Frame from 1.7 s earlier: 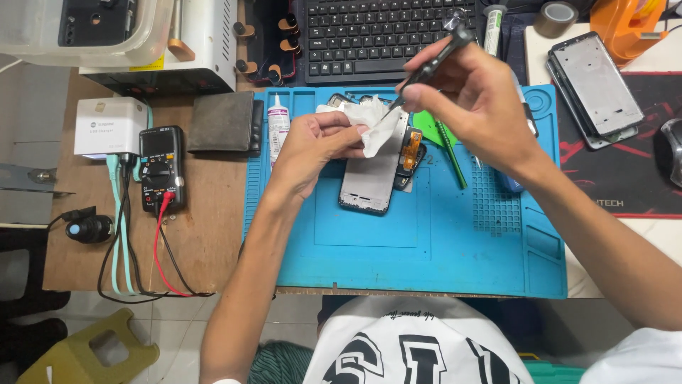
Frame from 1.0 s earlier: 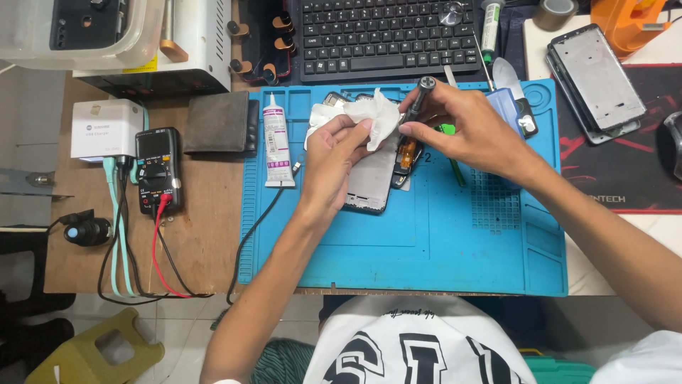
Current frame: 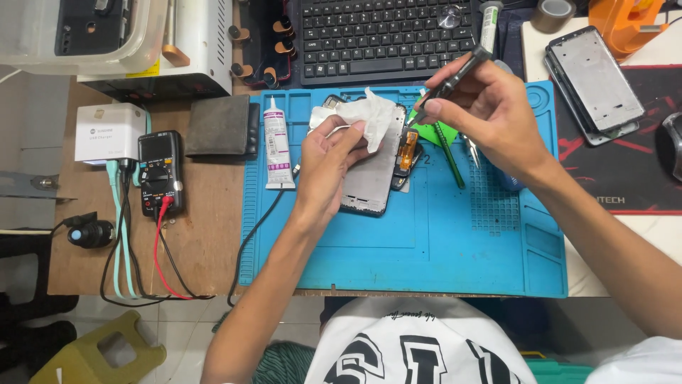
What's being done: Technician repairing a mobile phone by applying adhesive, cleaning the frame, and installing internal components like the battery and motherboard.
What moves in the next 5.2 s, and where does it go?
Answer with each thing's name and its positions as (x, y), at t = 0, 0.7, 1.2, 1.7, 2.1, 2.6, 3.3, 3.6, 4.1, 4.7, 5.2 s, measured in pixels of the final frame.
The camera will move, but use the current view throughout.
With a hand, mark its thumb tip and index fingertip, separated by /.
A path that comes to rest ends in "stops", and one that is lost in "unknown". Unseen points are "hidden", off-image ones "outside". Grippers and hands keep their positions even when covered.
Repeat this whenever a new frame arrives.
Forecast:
crumpled white tissue: (371, 114) (389, 124) (369, 116) (371, 118) (373, 117) (378, 120) (391, 130) (388, 130) (386, 131) (367, 128) (366, 127)
dark precision screwdriver: (445, 85) (437, 81) (459, 57) (417, 107) (420, 107) (458, 91) (464, 91) (457, 98) (451, 103) (458, 73) (414, 105)
left hand: (364, 125)/(365, 122) (378, 137)/(387, 121) (364, 129)/(370, 116) (368, 126)/(363, 120) (372, 124)/(369, 117) (372, 131)/(378, 114) (380, 138)/(389, 125) (374, 134)/(396, 122) (393, 144)/(394, 125) (351, 135)/(372, 124) (353, 141)/(375, 125)
right hand: (429, 106)/(433, 87) (414, 108)/(423, 81) (433, 79)/(444, 53) (407, 136)/(402, 113) (408, 139)/(403, 114) (435, 107)/(444, 94) (438, 102)/(453, 93) (426, 110)/(447, 98) (415, 119)/(439, 104) (445, 81)/(437, 75) (381, 128)/(393, 124)

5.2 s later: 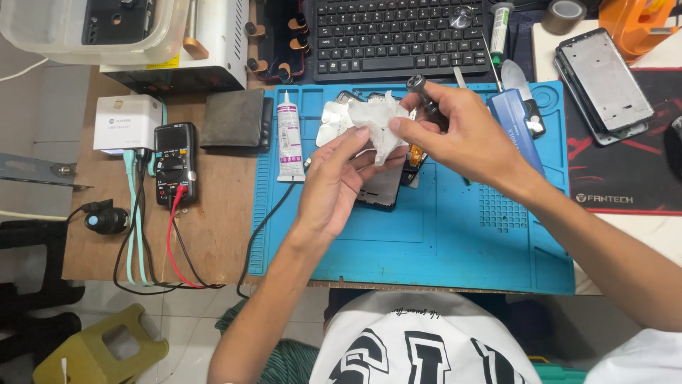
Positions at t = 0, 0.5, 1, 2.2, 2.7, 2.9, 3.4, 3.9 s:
crumpled white tissue: (378, 122) (379, 122) (381, 121) (163, 8) outside (146, 5) stops
dark precision screwdriver: (426, 100) (420, 103) (426, 104) outside outside outside (413, 41) (453, 93)
left hand: (367, 133)/(387, 119) (364, 134)/(384, 120) (365, 134)/(386, 119) (166, 23)/(163, 10) outside/(152, 3) outside (367, 121)/(345, 87) (392, 155)/(361, 78)
right hand: (393, 122)/(404, 119) (384, 126)/(400, 128) (393, 121)/(398, 134) (183, 11)/(214, 21) outside unknown

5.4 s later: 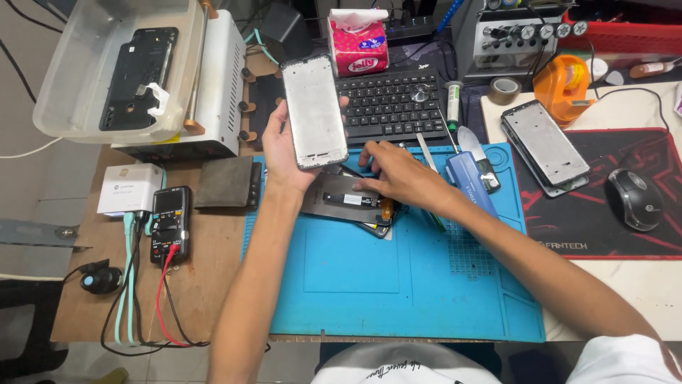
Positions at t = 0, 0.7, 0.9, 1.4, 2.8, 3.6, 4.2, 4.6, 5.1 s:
silver phone mid-frame: (314, 112) (288, 124) (281, 121) (310, 128) (297, 116) (334, 127) (303, 125) (338, 154) (333, 155)
phone display panel with orange flex cable: (347, 198) (373, 135) (383, 102) (401, 66) (369, 116) (366, 87) (424, 56) (382, 61) (379, 66)
left hand: (286, 101)/(313, 85) (252, 115)/(292, 89) (245, 115)/(284, 87) (285, 131)/(318, 97) (290, 132)/(294, 91) (334, 147)/(318, 104) (286, 133)/(300, 94) (311, 160)/(350, 116) (299, 161)/(343, 112)
right hand: (362, 188)/(363, 166) (393, 110)/(386, 122) (409, 89)/(397, 89) (449, 50)/(383, 67) (389, 163)/(382, 79) (375, 145)/(385, 72) (417, 89)/(462, 12) (379, 129)/(412, 55) (378, 130)/(410, 58)

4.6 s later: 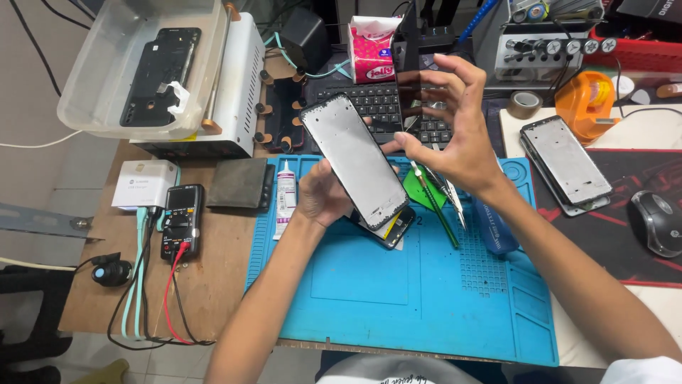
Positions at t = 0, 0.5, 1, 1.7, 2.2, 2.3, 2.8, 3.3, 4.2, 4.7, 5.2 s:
silver phone mid-frame: (354, 160) (349, 160) (351, 160) (329, 131) (314, 124) (315, 124) (326, 129) (325, 127) (322, 125) (333, 129) (348, 135)
phone display panel with orange flex cable: (406, 69) (402, 74) (402, 76) (439, 61) (407, 93) (407, 93) (400, 94) (406, 94) (407, 107) (398, 94) (373, 111)
left hand: (328, 165)/(368, 122) (316, 165)/(362, 118) (318, 165)/(364, 119) (309, 142)/(326, 97) (309, 140)/(320, 97) (309, 139)/(319, 96) (316, 144)/(324, 100) (317, 143)/(324, 95) (311, 142)/(318, 93) (328, 143)/(326, 101) (352, 153)/(341, 110)
right hand: (398, 138)/(437, 65) (397, 138)/(435, 67) (395, 140)/(434, 66) (433, 113)/(462, 48) (420, 157)/(421, 75) (421, 156)/(422, 74) (412, 157)/(414, 77) (423, 158)/(424, 74) (428, 164)/(422, 78) (408, 158)/(413, 80) (385, 167)/(387, 98)

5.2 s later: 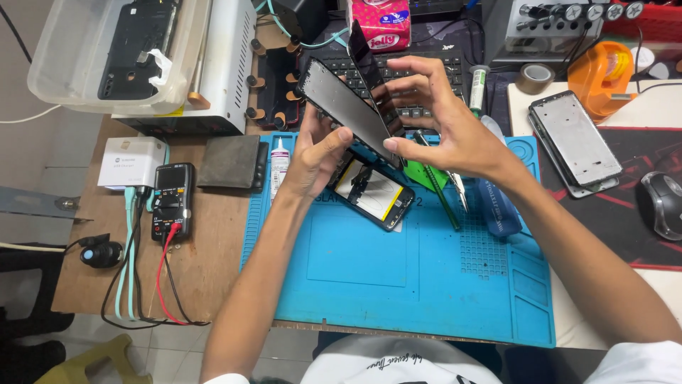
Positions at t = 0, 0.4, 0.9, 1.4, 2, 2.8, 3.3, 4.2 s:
silver phone mid-frame: (347, 110) (337, 108) (348, 109) (348, 108) (339, 113) (350, 105) (369, 119) (397, 148)
phone display panel with orange flex cable: (375, 83) (363, 96) (355, 101) (352, 102) (341, 103) (350, 101) hidden hidden
left hand: (351, 130)/(339, 83) (352, 133)/(341, 86) (354, 135)/(345, 91) (352, 133)/(344, 88) (319, 110)/(341, 97) (352, 112)/(329, 88) (382, 128)/(380, 125) (402, 157)/(405, 137)
right hand: (387, 146)/(390, 68) (379, 156)/(375, 89) (375, 155)/(360, 102) (373, 158)/(353, 107) (367, 144)/(374, 116) (378, 124)/(377, 116) (382, 124)/(385, 106) (406, 105)/(413, 103)

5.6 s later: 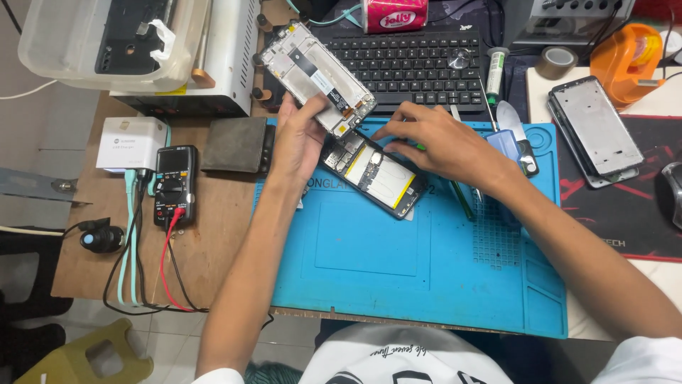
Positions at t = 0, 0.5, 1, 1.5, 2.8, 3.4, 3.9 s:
silver phone mid-frame: (317, 79) (321, 80) (318, 80) (330, 82) (361, 80) (367, 79) (361, 84)
small black speaker module: (370, 171) (372, 170) (378, 151) (419, 93) (379, 134) (380, 136) (375, 131)
left hand: (328, 97)/(314, 72) (330, 100)/(318, 75) (327, 98)/(316, 73) (340, 105)/(328, 79) (351, 144)/(348, 79) (360, 147)/(355, 78) (355, 136)/(354, 81)
right hand: (390, 150)/(379, 144) (388, 171)/(385, 164) (393, 154)/(386, 139) (413, 103)/(429, 88) (386, 140)/(385, 128) (385, 149)/(376, 148) (390, 134)/(391, 120)

